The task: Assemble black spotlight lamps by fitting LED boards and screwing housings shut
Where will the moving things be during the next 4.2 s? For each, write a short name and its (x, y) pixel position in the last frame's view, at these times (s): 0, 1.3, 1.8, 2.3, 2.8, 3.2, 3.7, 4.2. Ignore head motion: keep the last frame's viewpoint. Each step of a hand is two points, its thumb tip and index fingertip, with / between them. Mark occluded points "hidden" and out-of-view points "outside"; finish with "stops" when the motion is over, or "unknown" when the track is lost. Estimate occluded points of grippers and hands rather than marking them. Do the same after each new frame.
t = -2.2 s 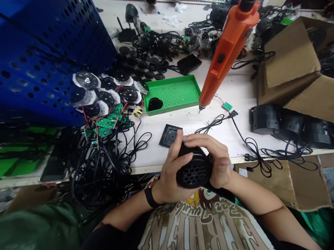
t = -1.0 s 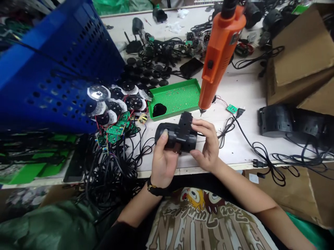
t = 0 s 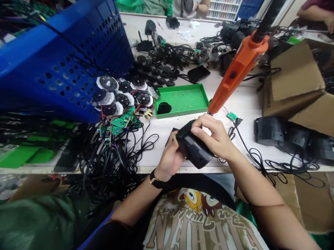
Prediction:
black spotlight lamp housing with bracket: (194, 144) (171, 127) (168, 128) (174, 138) (180, 143) (182, 145) (181, 143) (183, 138)
orange electric screwdriver: (237, 69) hidden (224, 136) (253, 145) (263, 132) (264, 138) (268, 141) (273, 128)
left hand: (173, 133)/(184, 132) (159, 120)/(164, 116) (165, 123)/(166, 118) (171, 134)/(169, 128) (169, 140)/(178, 133) (170, 140)/(184, 132) (168, 139)/(181, 131) (183, 133)/(176, 127)

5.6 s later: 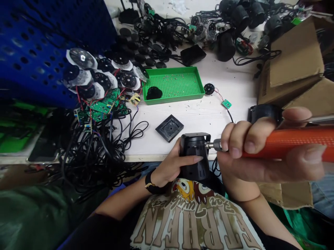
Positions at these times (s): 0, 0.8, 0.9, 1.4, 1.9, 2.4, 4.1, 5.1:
black spotlight lamp housing with bracket: (195, 156) (193, 156) (193, 156) (189, 148) (188, 145) (189, 148) (187, 143) (182, 137)
orange electric screwdriver: (279, 144) (253, 144) (253, 147) (250, 160) (247, 172) (256, 162) hidden (249, 189)
left hand: (201, 157)/(194, 141) (202, 157)/(193, 141) (202, 157)/(192, 141) (194, 147)/(189, 134) (193, 142)/(189, 133) (193, 157)/(183, 129) (191, 152)/(179, 125) (194, 148)/(166, 118)
right hand: (323, 149)/(303, 117) (251, 156)/(246, 131) (239, 158)/(236, 137) unknown

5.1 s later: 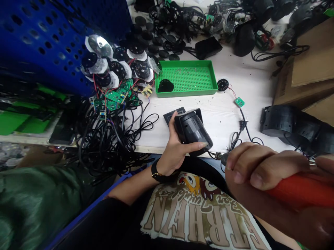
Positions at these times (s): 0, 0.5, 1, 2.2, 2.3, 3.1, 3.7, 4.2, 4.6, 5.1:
black spotlight lamp housing with bracket: (193, 132) (195, 133) (194, 132) (203, 146) (203, 147) (194, 145) (183, 141) (181, 138) (186, 138) (190, 142)
orange electric screwdriver: hidden (286, 173) (283, 164) (322, 142) (325, 132) (330, 131) (295, 57) (251, 58) (294, 101) (318, 131)
left hand: (205, 144)/(177, 111) (205, 140)/(183, 116) (205, 139)/(184, 115) (216, 156)/(204, 130) (215, 156)/(204, 132) (192, 155)/(197, 134) (179, 151)/(189, 127) (180, 147)/(183, 128) (192, 146)/(182, 126) (197, 155)/(182, 121)

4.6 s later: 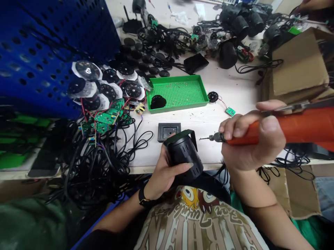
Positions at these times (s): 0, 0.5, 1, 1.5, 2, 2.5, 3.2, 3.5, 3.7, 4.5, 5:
black spotlight lamp housing with bracket: (184, 156) (188, 159) (185, 159) (186, 161) (186, 163) (191, 184) (196, 183) (197, 183) (196, 181) (188, 166) (187, 163)
orange electric screwdriver: (282, 128) (325, 163) hidden hidden hidden hidden hidden hidden hidden hidden hidden
left hand: (190, 164)/(178, 142) (197, 172)/(178, 137) (193, 170)/(177, 139) (184, 166)/(188, 149) (190, 154)/(187, 145) (187, 223)/(202, 159) (199, 213)/(206, 158) (200, 210)/(207, 158) (200, 208)/(204, 156) (189, 157)/(185, 148) (192, 153)/(183, 144)
right hand: (268, 114)/(261, 108) (248, 149)/(227, 124) (268, 149)/(258, 120) (260, 154)/(255, 118) (266, 173)/(276, 150) (304, 139)/(286, 126) (283, 145)/(278, 132) (280, 145)/(269, 128) (306, 141)/(291, 128) (262, 169)/(267, 151) unknown

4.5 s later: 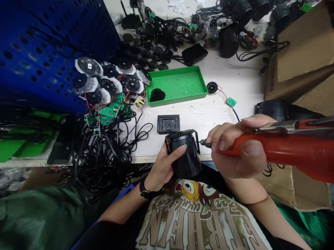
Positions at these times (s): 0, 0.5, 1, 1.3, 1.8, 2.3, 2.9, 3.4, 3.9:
black spotlight lamp housing with bracket: (184, 154) (183, 151) (186, 152) (178, 144) (178, 143) (174, 143) (191, 150) (191, 160) (183, 149)
orange electric screwdriver: hidden hidden hidden hidden (270, 123) (237, 23) stops
left hand: (185, 145)/(182, 138) (188, 141)/(180, 134) (191, 141)/(179, 132) (177, 133)/(172, 131) (178, 131)/(171, 127) (168, 124)/(189, 129) (192, 145)/(181, 125) (195, 162)/(189, 133) (175, 143)/(189, 137)

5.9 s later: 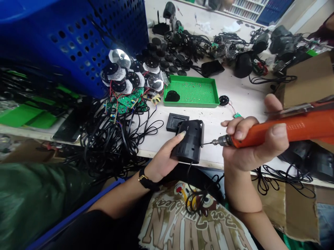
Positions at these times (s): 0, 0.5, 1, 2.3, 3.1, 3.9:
black spotlight lamp housing with bracket: (188, 142) (191, 142) (188, 141) (224, 170) (225, 155) (226, 149)
orange electric screwdriver: (279, 131) (284, 133) (273, 88) (252, 76) stops
left hand: (183, 133)/(191, 135) (185, 133)/(188, 127) (187, 142)/(177, 120) (212, 179)/(203, 135) (224, 160)/(211, 132) (227, 163)/(217, 132)
right hand: (279, 124)/(257, 113) (296, 120)/(284, 110) (234, 108)/(255, 92) (261, 174)/(244, 161) (241, 166)/(250, 141) (255, 145)/(231, 135)

